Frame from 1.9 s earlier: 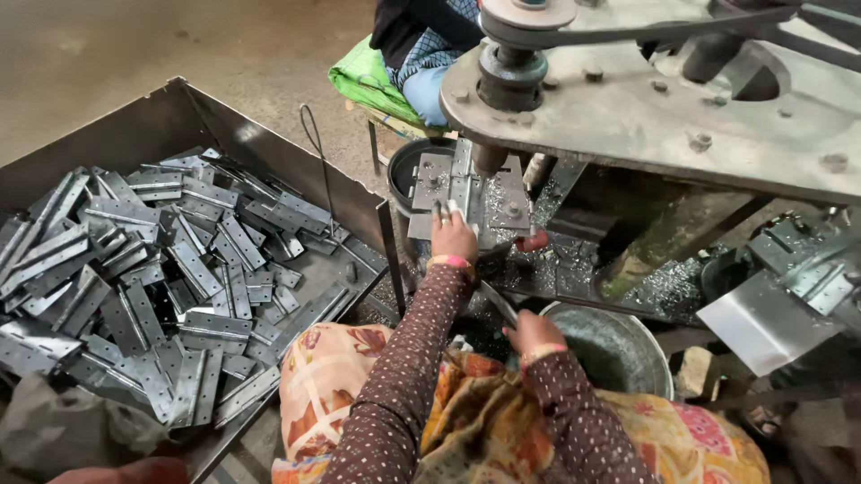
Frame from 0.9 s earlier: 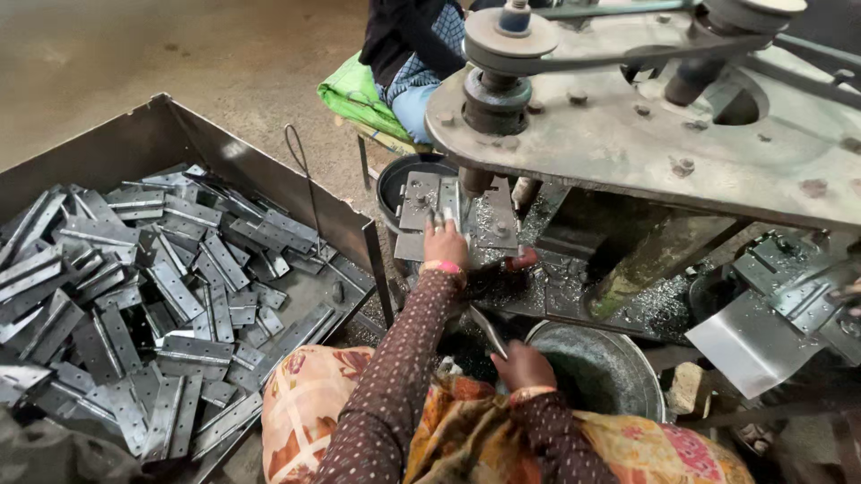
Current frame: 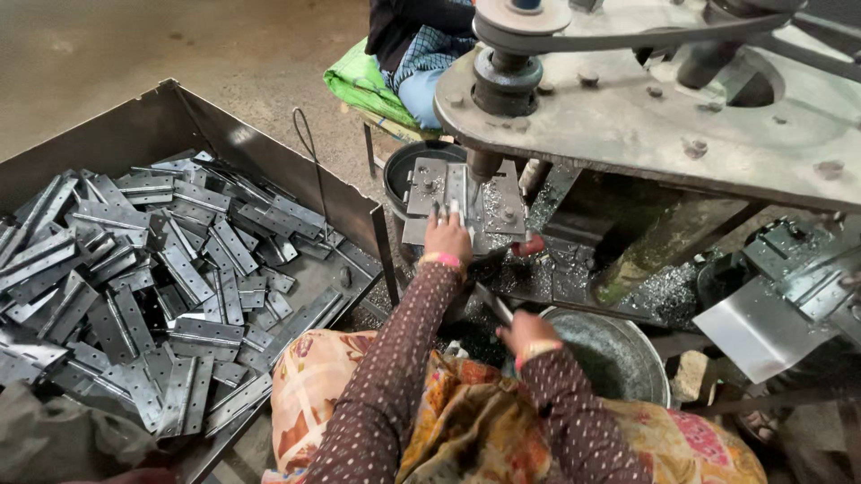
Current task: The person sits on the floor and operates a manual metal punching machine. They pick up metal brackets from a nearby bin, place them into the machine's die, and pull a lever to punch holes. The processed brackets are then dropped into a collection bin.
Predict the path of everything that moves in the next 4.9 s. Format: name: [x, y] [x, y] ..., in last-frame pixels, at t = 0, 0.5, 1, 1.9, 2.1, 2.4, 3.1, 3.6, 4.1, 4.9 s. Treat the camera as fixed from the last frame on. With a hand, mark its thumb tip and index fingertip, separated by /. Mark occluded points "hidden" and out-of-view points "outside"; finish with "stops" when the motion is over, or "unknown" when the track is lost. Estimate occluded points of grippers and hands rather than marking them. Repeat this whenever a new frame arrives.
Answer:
metal machine lever handle: [496, 305] [498, 321] [501, 293] [502, 292] [502, 290] [507, 295] [498, 317] [491, 326] [492, 316] [502, 341]
steel hinge bracket: [461, 192] [466, 179] [463, 205] [485, 218] [482, 209] [477, 231] [469, 209] [457, 194] [460, 185] [450, 186]
left hand: [461, 240]/[457, 240] [459, 217]/[456, 218] [467, 265]/[466, 245] [474, 245]/[473, 236] [461, 227]/[456, 217] [460, 258]/[439, 244] [460, 250]/[456, 246] [462, 229]/[456, 228] [470, 229]/[460, 227] [459, 258]/[450, 244]
right hand: [498, 332]/[517, 337] [498, 343]/[518, 345] [516, 272]/[533, 268] [525, 269]/[543, 265] [526, 268]/[540, 268] [526, 269]/[538, 270] [501, 351]/[515, 358] [493, 353]/[515, 348] [496, 339]/[510, 338] [501, 358]/[518, 362]

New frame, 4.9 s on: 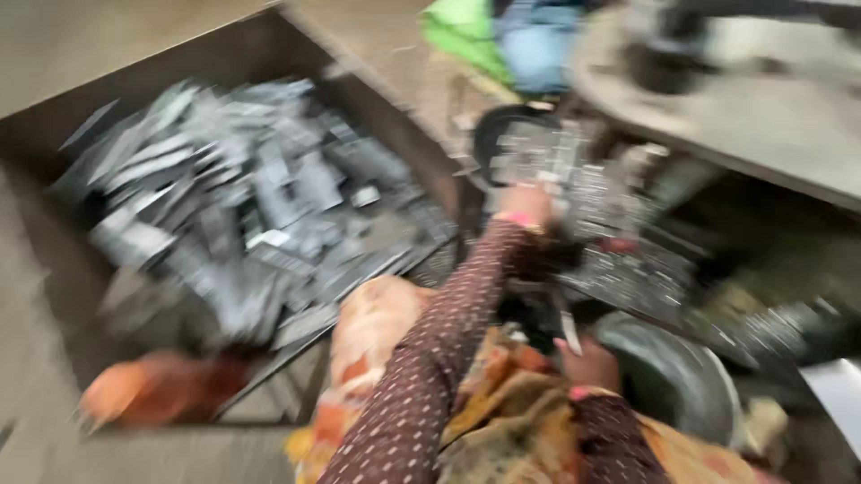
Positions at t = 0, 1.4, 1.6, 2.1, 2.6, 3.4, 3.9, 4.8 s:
metal machine lever handle: [565, 323] [573, 291] [569, 290] [563, 310] [573, 289] [569, 304] [563, 308] [572, 284]
steel hinge bracket: [246, 304] [561, 205] [567, 207] [570, 196] [576, 185] [583, 174] [578, 162] [585, 162]
left hand: [544, 228]/[538, 211] [546, 220]/[543, 207] [557, 234]/[535, 215] [554, 228]/[550, 223] [561, 216]/[554, 209] [556, 218]/[548, 221] [561, 208]/[555, 205] [558, 205]/[553, 206]
right hand: [560, 340]/[575, 348] [577, 308]/[598, 300] [566, 318]/[590, 318] [561, 335]/[577, 338] [568, 320]/[590, 325] [567, 326]/[581, 336] [561, 331]/[576, 338] [586, 296]/[607, 306]

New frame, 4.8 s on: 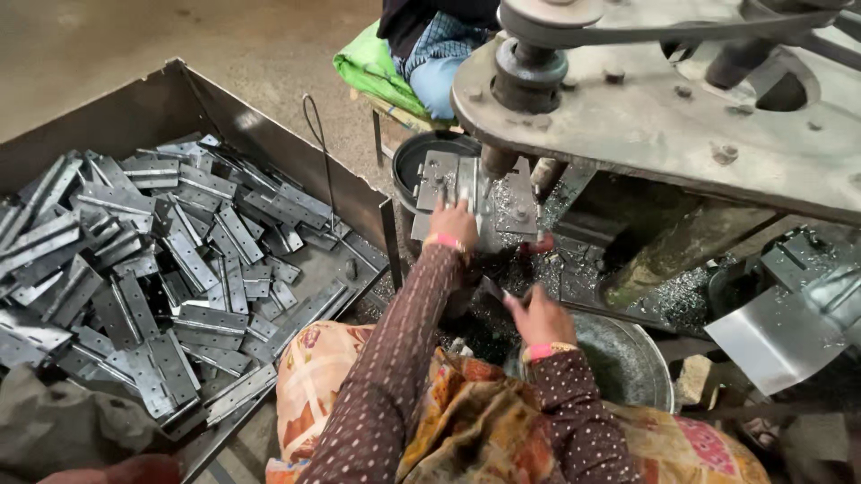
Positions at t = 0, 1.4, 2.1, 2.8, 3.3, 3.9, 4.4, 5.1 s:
metal machine lever handle: [498, 294] [503, 298] [499, 304] [497, 320] [495, 305] [499, 311] [526, 305] [536, 310]
steel hinge bracket: [472, 186] [470, 222] [468, 209] [466, 198] [466, 190] [469, 173] stops
steel hinge bracket: [210, 327] [210, 327] [210, 327] [210, 327] [210, 327] [210, 327] [210, 327] [201, 306]
left hand: [469, 225]/[466, 227] [468, 248]/[464, 248] [470, 230]/[465, 229] [469, 228]/[462, 230] [470, 226]/[465, 226] [470, 217]/[466, 216] [367, 257]/[358, 234] [226, 300]/[220, 303]
right hand: [511, 303]/[532, 308] [513, 287]/[538, 285] [502, 333]/[524, 324] [502, 346]/[516, 349] [498, 330]/[519, 333] [500, 336]/[519, 337] [525, 323]/[548, 327] [533, 328]/[557, 329]

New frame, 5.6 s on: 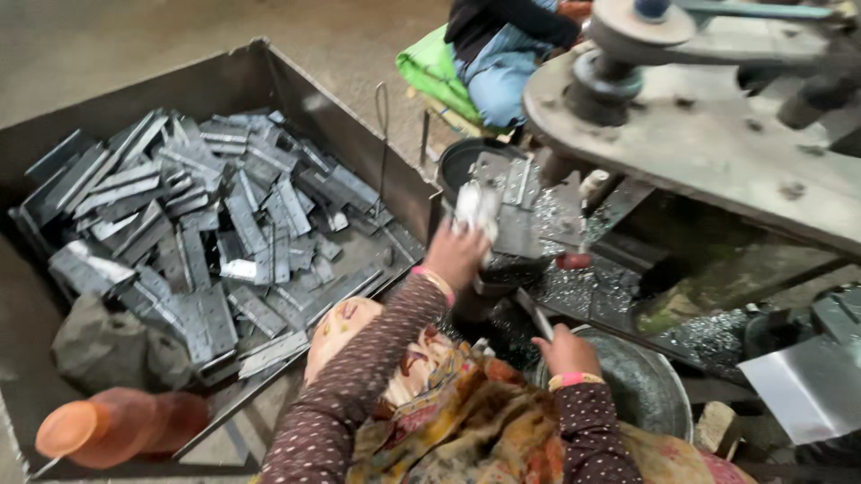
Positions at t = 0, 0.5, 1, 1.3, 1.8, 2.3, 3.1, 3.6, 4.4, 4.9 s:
metal machine lever handle: [537, 316] [526, 302] [527, 316] [524, 304] [530, 312] [524, 323] [529, 314] [532, 306] [522, 335] [536, 305]
steel hinge bracket: [475, 215] [512, 241] [516, 218] [512, 220] [515, 213] [516, 202] [519, 197] [516, 189] [515, 186] [515, 213]
left hand: [477, 252]/[483, 234] [516, 268]/[503, 246] [507, 246]/[503, 247] [502, 251]/[496, 253] [502, 250]/[501, 246] [508, 245]/[502, 247] [511, 242]/[504, 243] [505, 232]/[500, 233] [505, 224]/[500, 228] [512, 267]/[505, 260]
right hand: [535, 339]/[557, 340] [528, 332]/[548, 326] [528, 339]/[547, 338] [525, 330]/[544, 328] [531, 339]/[547, 342] [526, 348]/[544, 351] [528, 341]/[546, 346] [530, 333]/[552, 338] [522, 355]/[538, 366] [554, 292]/[576, 292]

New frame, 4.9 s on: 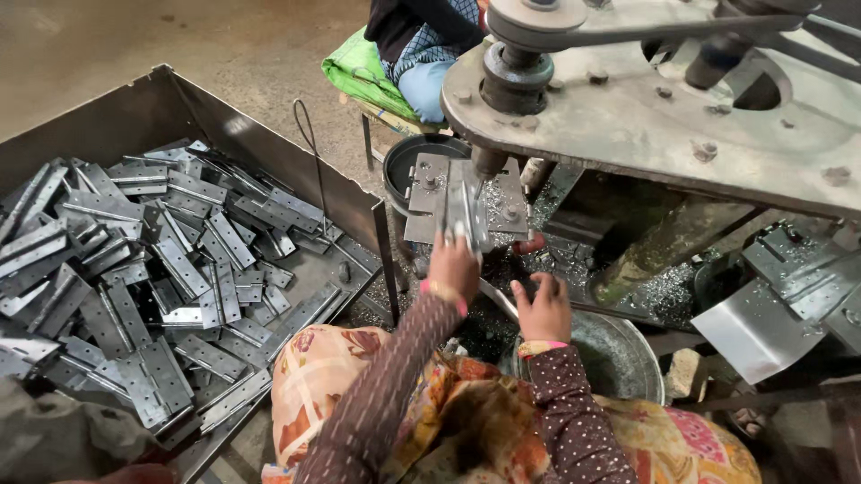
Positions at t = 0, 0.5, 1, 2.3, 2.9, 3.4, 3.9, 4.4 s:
metal machine lever handle: [499, 298] [502, 305] [505, 308] [491, 317] [491, 327] [499, 310] [515, 317] [517, 304]
steel hinge bracket: [463, 212] [476, 218] [463, 225] [461, 204] [463, 197] [467, 189] [469, 172] [469, 172]
steel hinge bracket: [156, 384] [156, 384] [156, 384] [156, 384] [156, 384] [156, 384] [156, 384] [87, 363]
left hand: [472, 264]/[465, 258] [472, 235]/[470, 222] [465, 258]/[443, 262] [462, 235]/[459, 234] [467, 234]/[464, 234] [465, 229]/[462, 228] [406, 247]/[404, 238] [151, 362]/[133, 361]
right hand: [515, 284]/[536, 280] [527, 286]/[548, 281] [518, 289]/[538, 287] [495, 339]/[516, 339] [496, 346]/[513, 352] [499, 335]/[522, 340] [512, 334]/[534, 330] [524, 327]/[542, 322]

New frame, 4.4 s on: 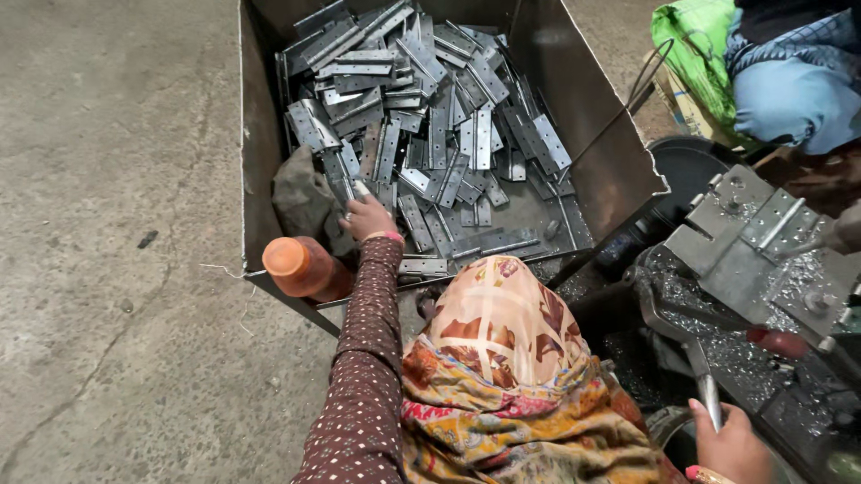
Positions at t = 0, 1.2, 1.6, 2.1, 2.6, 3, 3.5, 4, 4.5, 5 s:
metal machine lever handle: [702, 376] [684, 368] [682, 361] [693, 355] [677, 358] [676, 365] [663, 374] [673, 362] [688, 359] [695, 350]
steel hinge bracket: [344, 177] [776, 286] [781, 268] [784, 263] [774, 258] [784, 234] [791, 242] [782, 231] [793, 228] [797, 228]
left hand: [367, 202]/[358, 193] [706, 313]/[686, 293] [721, 283]/[705, 280] [707, 286]/[699, 280] [700, 283]/[695, 278] [709, 282]/[703, 276] [709, 281]/[703, 279] [715, 270]/[707, 269] [715, 258]/[704, 257] [720, 265]/[706, 265]
right hand: [694, 404]/[718, 415] [668, 392]/[693, 406] [662, 390]/[686, 403] [676, 377]/[697, 393] [661, 377]/[683, 391] [658, 396]/[679, 414] [653, 398]/[663, 416] [656, 387]/[673, 402] [674, 385]/[696, 399] [707, 368]/[731, 385]

